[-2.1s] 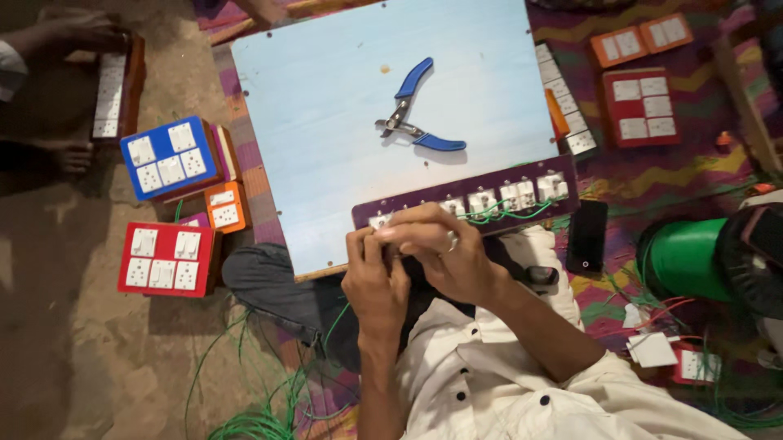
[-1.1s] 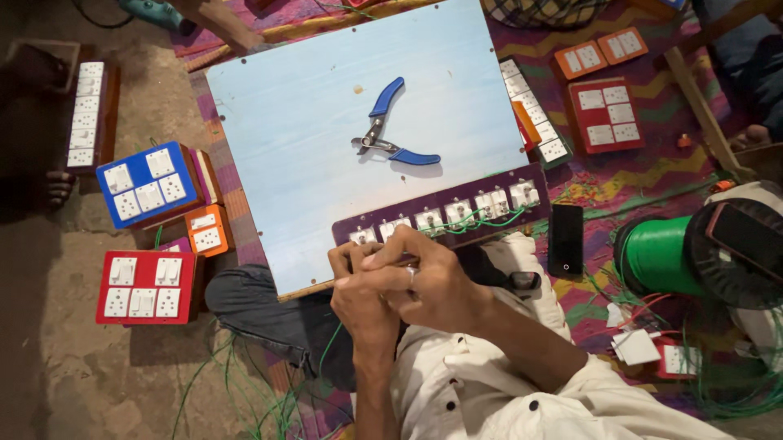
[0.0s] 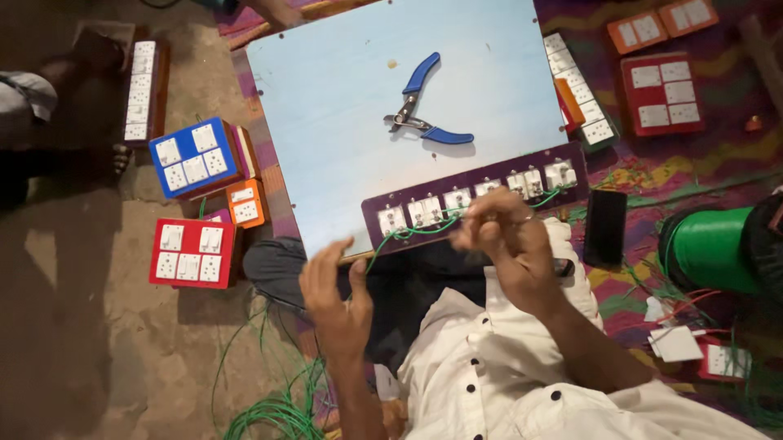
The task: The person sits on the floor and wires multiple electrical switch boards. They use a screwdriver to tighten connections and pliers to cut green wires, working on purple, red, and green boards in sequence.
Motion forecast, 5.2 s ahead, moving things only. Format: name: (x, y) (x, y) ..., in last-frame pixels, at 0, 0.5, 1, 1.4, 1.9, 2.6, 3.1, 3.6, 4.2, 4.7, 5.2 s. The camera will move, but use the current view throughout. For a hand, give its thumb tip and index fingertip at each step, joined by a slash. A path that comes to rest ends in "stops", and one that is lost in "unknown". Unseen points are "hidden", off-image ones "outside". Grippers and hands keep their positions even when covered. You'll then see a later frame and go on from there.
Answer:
blue-handled wire cutter pliers: (411, 115) (411, 115) (411, 115) (421, 91) (492, 75) (519, 272) (523, 276) (536, 262) (513, 280) (451, 163) (451, 163)
black earbud case: (563, 268) (563, 268) (563, 268) (563, 268) (563, 268) (563, 268) (563, 268) (563, 268) (563, 268) (563, 268) (567, 287)
cut length of green wire: (377, 251) (496, 255) (412, 145) (414, 146) (423, 131) (425, 138) (448, 143) (407, 166) (438, 166) (400, 159) (449, 148)
loose coil of green wire: (272, 418) (332, 369) (388, 323) (373, 340) (368, 360) (322, 376) (302, 391) (352, 349) stops
left hand: (369, 267)/(355, 252) (456, 295)/(467, 256) (499, 226)/(492, 197) (471, 244)/(464, 212) (477, 266)/(463, 202) (487, 241)/(488, 234) (486, 253)/(487, 240) (468, 222)/(471, 220) (488, 245)/(468, 260) (457, 236)/(445, 231) (465, 240)/(465, 220)
right hand: (471, 243)/(463, 231) (490, 301)/(493, 309) (438, 145)/(433, 135) (391, 125)/(372, 102) (491, 131)/(498, 47) (506, 291)/(503, 252) (512, 289)/(513, 259) (517, 279)/(526, 239) (499, 272)/(505, 252) (536, 183)/(546, 161) (576, 301)/(570, 272)

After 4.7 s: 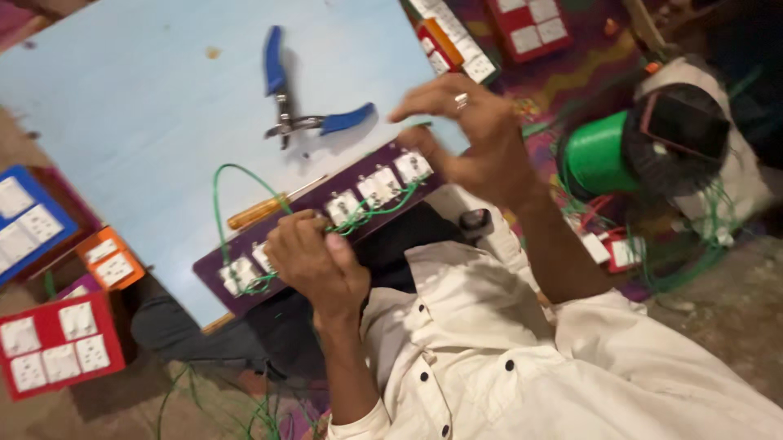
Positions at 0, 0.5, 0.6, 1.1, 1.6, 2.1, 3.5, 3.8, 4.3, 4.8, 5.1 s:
black earbud case: (475, 221) (476, 219) (473, 218) (424, 262) (400, 269) (382, 274) (368, 271) (372, 264) (378, 262) (404, 267) (476, 211)
cut length of green wire: (230, 166) (285, 136) (271, 142) stops
left hand: (343, 224)/(328, 223) (352, 228)/(342, 208) (349, 251)/(342, 234) (430, 272)/(407, 247) (387, 289)/(377, 257) (370, 294)/(358, 266) (360, 290)/(352, 262) (364, 285)/(355, 256) (368, 283)/(360, 254) (400, 283)/(390, 251) (404, 280)/(398, 256)
right hand: (404, 145)/(407, 117) (487, 228)/(475, 203) (487, 228)/(475, 204) (442, 289)/(426, 251) (423, 250)/(410, 245) (419, 415)/(382, 379) (377, 312)/(371, 264) (386, 266)/(389, 215) (400, 259)/(400, 210) (417, 300)/(413, 263) (475, 225)/(466, 200)

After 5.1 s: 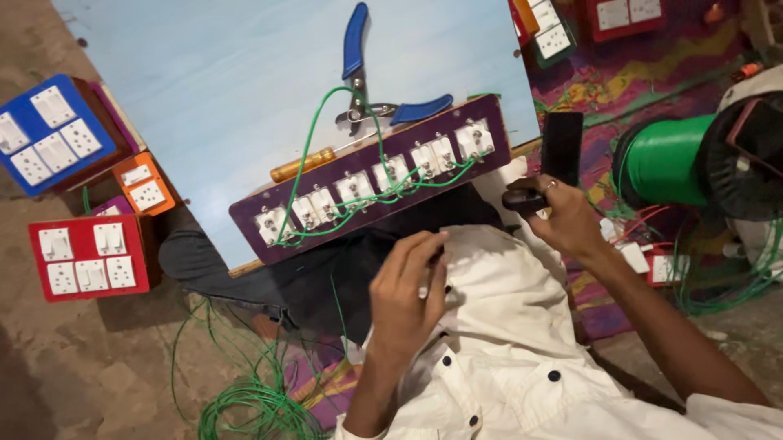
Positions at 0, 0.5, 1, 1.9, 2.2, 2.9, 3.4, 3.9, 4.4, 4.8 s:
yellow-handled screwdriver: (311, 161) (311, 161) (298, 172) (421, 82) (417, 84) (505, 91) (464, 169) (458, 194) (458, 198) (454, 187)
long purple switch panel: (372, 181) (372, 181) (372, 181) (343, 193) (342, 191) stops
black earbud case: (524, 199) (521, 244) (521, 244) hidden hidden hidden hidden hidden hidden hidden
cut length of green wire: (340, 88) (330, 103) (203, 291) (335, 130) (332, 126) (334, 146) (314, 132) (313, 133) (318, 132) (313, 138)
left hand: (440, 259)/(439, 234) (382, 214)/(391, 186) (355, 253)/(351, 252) (404, 181)/(394, 133) (403, 181)/(398, 144) (405, 177)/(397, 158) (414, 183)/(404, 160) (416, 184)/(406, 162) stops
right hand: (517, 214)/(513, 186) (519, 212)/(514, 186) (307, 165)/(302, 153) (431, 93)/(424, 82) (426, 93)/(421, 84) (468, 109)/(492, 76) (443, 170)/(477, 155) (438, 217)/(441, 201) (454, 205)/(436, 194) (452, 201)/(438, 182)

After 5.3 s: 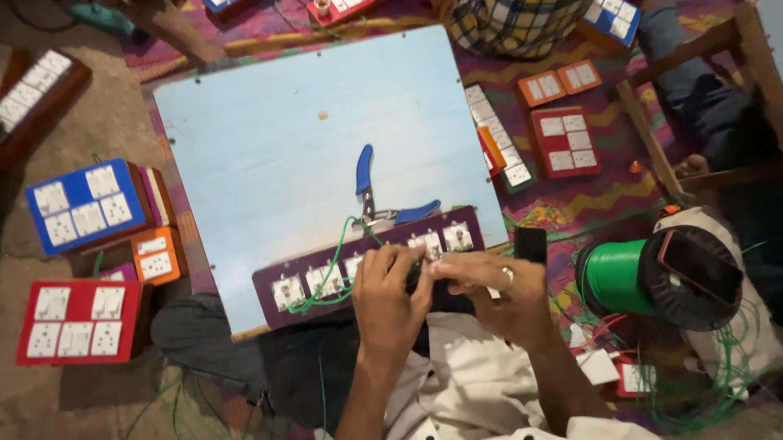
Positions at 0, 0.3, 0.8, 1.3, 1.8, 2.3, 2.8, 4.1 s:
yellow-handled screwdriver: (455, 271) (475, 267) (318, 241) stops
long purple switch panel: (365, 262) (365, 270) (380, 265) (367, 396) (378, 390) (370, 414) (412, 270) (388, 219)
cut length of green wire: (352, 218) (355, 219) (353, 332) (378, 438) (378, 438) (378, 438) hidden hidden
left hand: (426, 261)/(421, 245) (444, 274)/(411, 231) (413, 340)/(405, 338) (289, 431)/(411, 365) (287, 423)/(441, 353) (322, 399)/(393, 322) (388, 316)/(395, 304) (374, 254)/(373, 254)
right hand: (459, 271)/(444, 258) (454, 266)/(465, 246) (380, 237)/(376, 270) (545, 409)/(532, 429) (577, 362)/(552, 345) (480, 368)/(417, 349) (470, 313)/(480, 249) (427, 284)/(438, 225)

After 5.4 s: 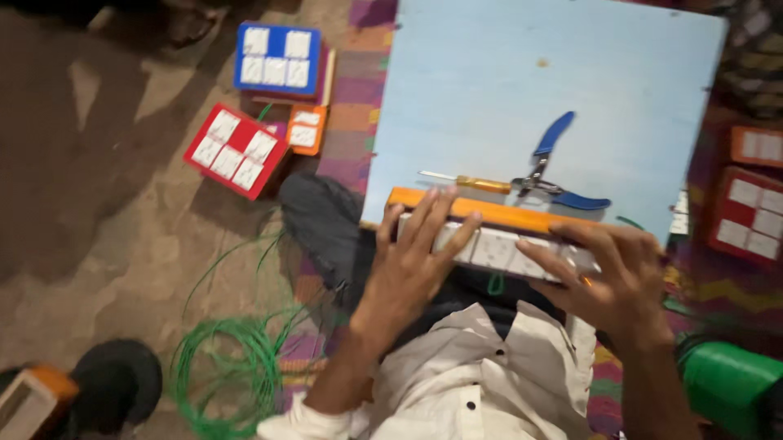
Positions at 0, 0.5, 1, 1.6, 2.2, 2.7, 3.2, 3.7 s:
blue-handled wire cutter pliers: (541, 178) (541, 178) (541, 178) (541, 178) (541, 178) (583, 159) (611, 91) (611, 91)
yellow-handled screwdriver: (475, 183) (475, 183) (475, 183) (475, 183) (475, 183) (487, 163) (506, 188) (506, 188)
long purple switch panel: (492, 249) (240, 134) (180, 139) (281, 92) (356, 108) hidden hidden hidden
long orange wooden box: (495, 215) (267, 130) (205, 134) (299, 109) (370, 124) hidden hidden hidden
small red switch panel: hidden hidden hidden hidden (651, 197) outside (546, 239) (524, 212)
small orange box: hidden hidden hidden hidden (669, 199) (768, 286) (571, 210) (566, 210)
left hand: (457, 259)/(472, 223) (287, 188)/(231, 179) (240, 173)/(190, 170) (294, 152)/(253, 129) (455, 257)/(448, 244) (572, 216)/(607, 179) (541, 202)/(555, 161) (512, 251)/(513, 187)
right hand: (532, 273)/(526, 240) (671, 259)/(717, 256) (663, 265)/(680, 260) (693, 266)/(712, 263) (639, 208)/(681, 201) outside/(773, 280) (578, 242)/(607, 218) (554, 279)/(566, 263)

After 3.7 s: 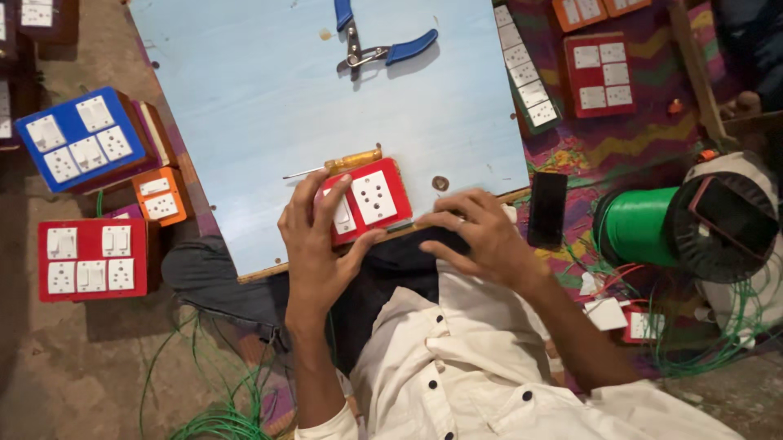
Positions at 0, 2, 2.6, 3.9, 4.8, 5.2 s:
blue-handled wire cutter pliers: (362, 49) (414, 52) (402, 305) (383, 132) (332, 99) (332, 99)
yellow-handled screwdriver: (345, 161) (345, 161) (345, 161) (345, 161) (407, 227) (393, 249)
small red switch panel: (362, 202) (349, 232) (349, 232) (368, 225) (363, 222) (360, 222)
small orange box: (394, 181) hidden hidden hidden (351, 191) (351, 191)
loose coil of green wire: (220, 425) (220, 425) outside outside outside outside
left hand: (382, 236)/(343, 181) (345, 275)/(331, 275) (371, 290)/(367, 277) (384, 252)/(364, 260) (384, 239)/(369, 229) (382, 236)/(370, 230)
right hand: (435, 236)/(437, 216) (410, 77)/(422, 14) (395, 315)/(393, 282) (373, 165)/(386, 108) (408, 237)/(410, 218) (390, 280)/(380, 272)

